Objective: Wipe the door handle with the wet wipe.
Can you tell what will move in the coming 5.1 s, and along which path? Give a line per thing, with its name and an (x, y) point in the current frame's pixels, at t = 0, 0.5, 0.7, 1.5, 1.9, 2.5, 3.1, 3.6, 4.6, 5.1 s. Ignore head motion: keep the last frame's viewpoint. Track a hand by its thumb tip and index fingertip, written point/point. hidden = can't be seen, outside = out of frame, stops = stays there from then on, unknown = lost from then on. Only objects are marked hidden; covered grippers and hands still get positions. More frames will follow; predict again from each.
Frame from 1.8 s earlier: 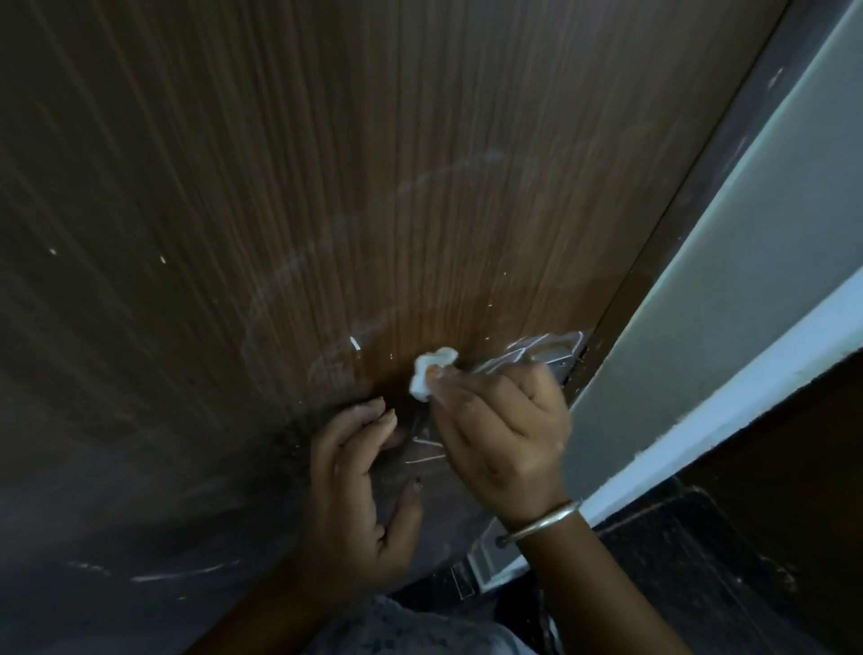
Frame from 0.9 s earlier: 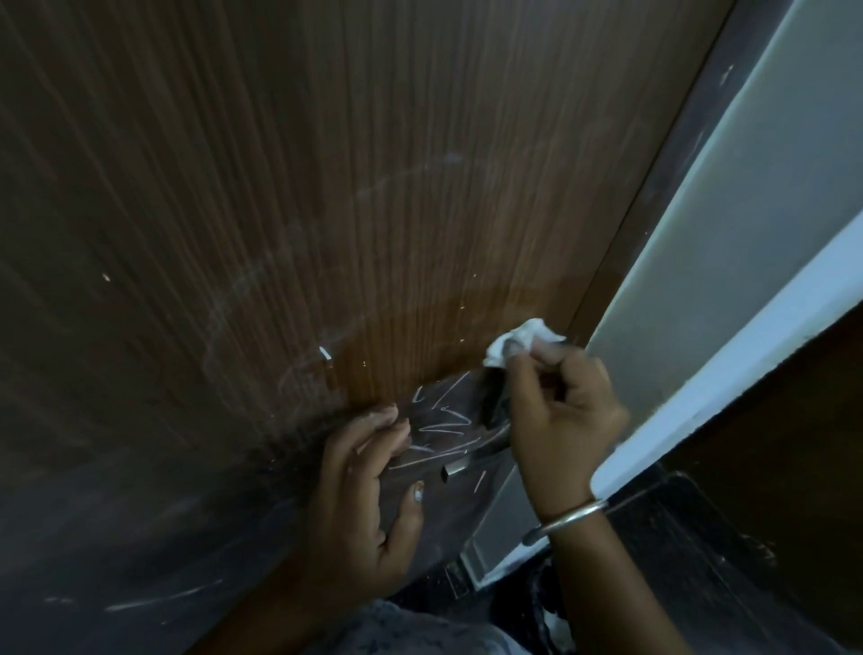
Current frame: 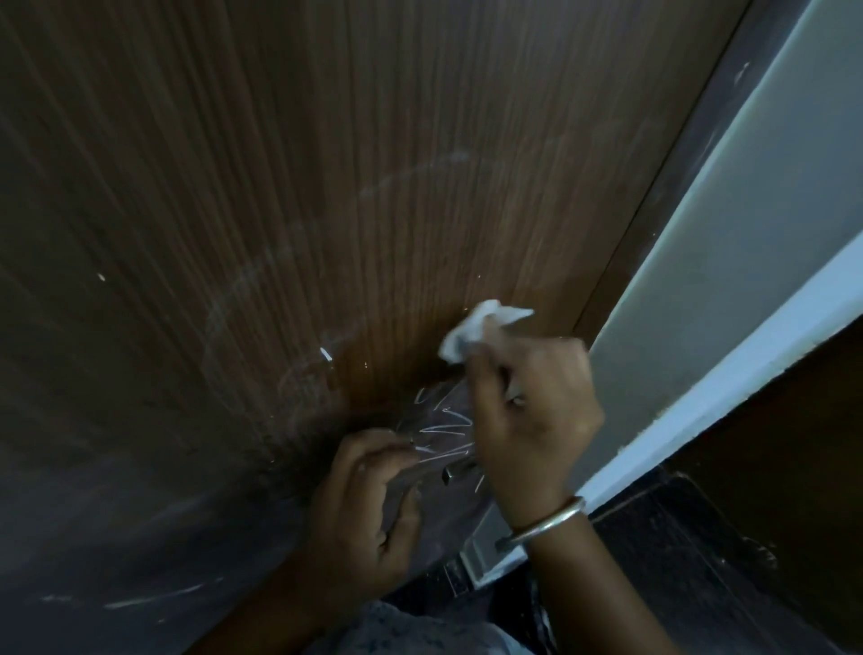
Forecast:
white wet wipe: (477, 327) (487, 332) (539, 343) (556, 370) (545, 390) (537, 403) (508, 430) (484, 451) (392, 493) (363, 422)
left hand: (420, 476)/(415, 440) (419, 476)/(423, 436) (422, 476)/(422, 439) (425, 484)/(423, 451) (427, 482)/(423, 450) (448, 506)/(444, 476) (433, 525)/(431, 489) (428, 532)/(427, 494) (368, 522)/(368, 480) (316, 488)/(317, 459)
right hand: (481, 338)/(478, 339) (501, 340)/(496, 328) (544, 349)/(542, 350) (566, 376)/(557, 366) (542, 402)/(541, 393) (536, 421)/(534, 408) (521, 430)/(521, 421) (494, 452)/(496, 442) (403, 501)/(398, 492) (375, 456)/(363, 432)

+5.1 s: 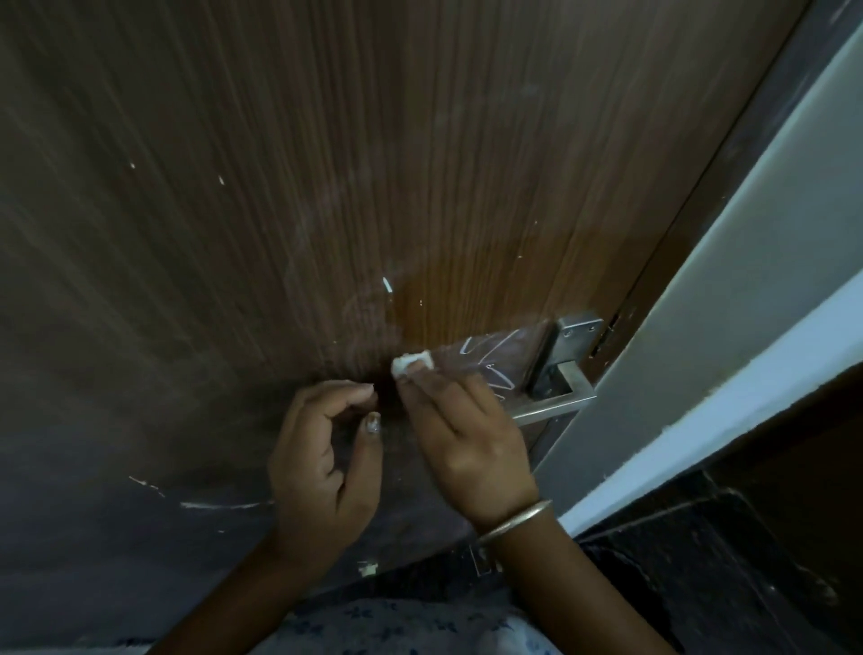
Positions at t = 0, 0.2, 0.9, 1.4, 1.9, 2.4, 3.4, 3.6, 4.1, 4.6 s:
white wet wipe: (411, 363) (499, 338) (471, 355) (498, 351) (493, 360) (484, 363) (411, 379) (417, 377) (460, 374) (522, 358)
left hand: (366, 410)/(369, 383) (373, 403)/(377, 377) (390, 401)/(402, 380) (383, 406)/(393, 382) (389, 412)/(403, 387) (388, 407)/(398, 385) (377, 405)/(392, 383) (390, 407)/(402, 385) (416, 414)/(424, 391) (419, 433)/(425, 407)
right hand: (420, 395)/(410, 372) (506, 353)/(501, 340) (478, 362)/(476, 356) (502, 352)/(503, 359) (492, 356)/(493, 358) (489, 355)/(486, 359) (382, 437)/(396, 384) (379, 449)/(403, 379) (404, 451)/(456, 370) (461, 417)/(502, 368)

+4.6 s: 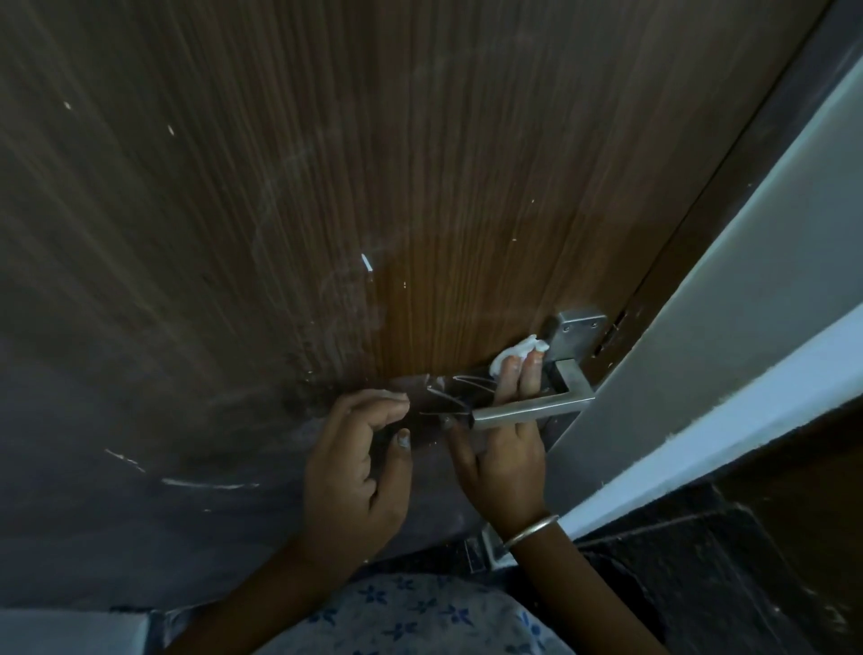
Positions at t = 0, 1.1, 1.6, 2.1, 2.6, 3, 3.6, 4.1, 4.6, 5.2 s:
white wet wipe: (519, 354) (418, 377) (512, 367) (409, 386) (509, 374) (420, 388) (506, 381) (452, 389) stops
left hand: (399, 426)/(407, 398) (399, 433)/(402, 394) (401, 431)/(402, 396) (395, 433)/(400, 400) (394, 440)/(400, 408) (394, 440)/(398, 407) (404, 437)/(408, 408) (391, 436)/(395, 402) (399, 439)/(403, 409) (395, 449)/(397, 423)
right hand: (451, 412)/(498, 363) (395, 458)/(415, 381) (436, 428)/(503, 369) (386, 467)/(397, 392) (446, 433)/(491, 380) (389, 479)/(408, 393) (455, 436)/(493, 385) (404, 469)/(431, 389) (442, 460)/(450, 401) (410, 479)/(441, 395)

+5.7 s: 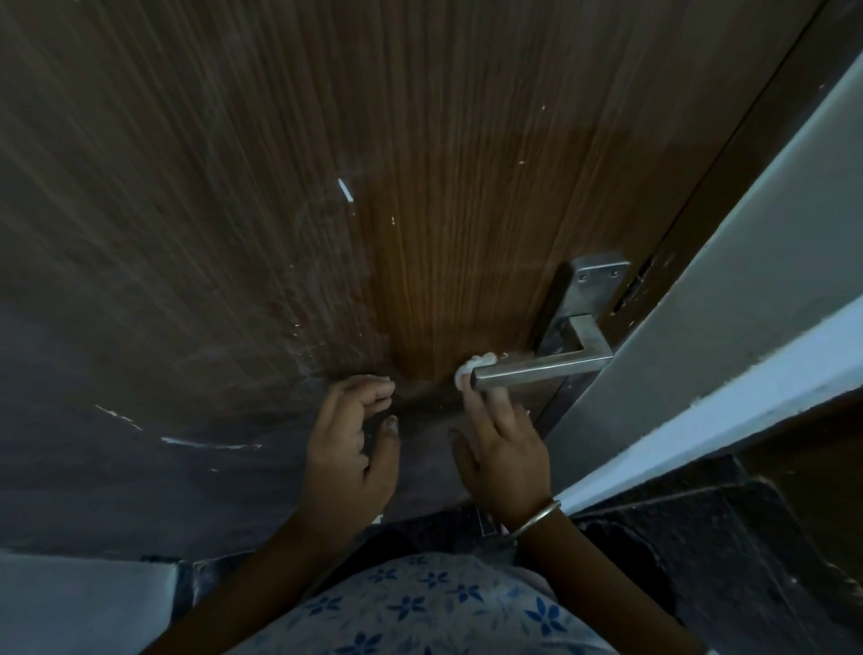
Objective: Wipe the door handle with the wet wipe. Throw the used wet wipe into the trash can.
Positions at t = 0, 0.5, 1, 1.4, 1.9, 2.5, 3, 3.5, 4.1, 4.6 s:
white wet wipe: (473, 367) (429, 380) (487, 361) (539, 345) (611, 322) (609, 155) (363, 315) (458, 423) (722, 617) outside
left hand: (390, 413)/(394, 382) (388, 411)/(393, 383) (401, 410)/(405, 381) (396, 410)/(401, 380) (405, 397)/(411, 361) (398, 361)/(403, 320) (355, 374)/(343, 314) (474, 436)/(470, 391) (700, 618)/(676, 606) outside
right hand: (451, 431)/(466, 376) (411, 457)/(417, 380) (461, 419)/(506, 376) (490, 403)/(537, 378) (603, 347)/(610, 329) (610, 185)/(620, 156) (383, 329)/(362, 320) (472, 440)/(461, 407) (757, 647)/(759, 632) outside

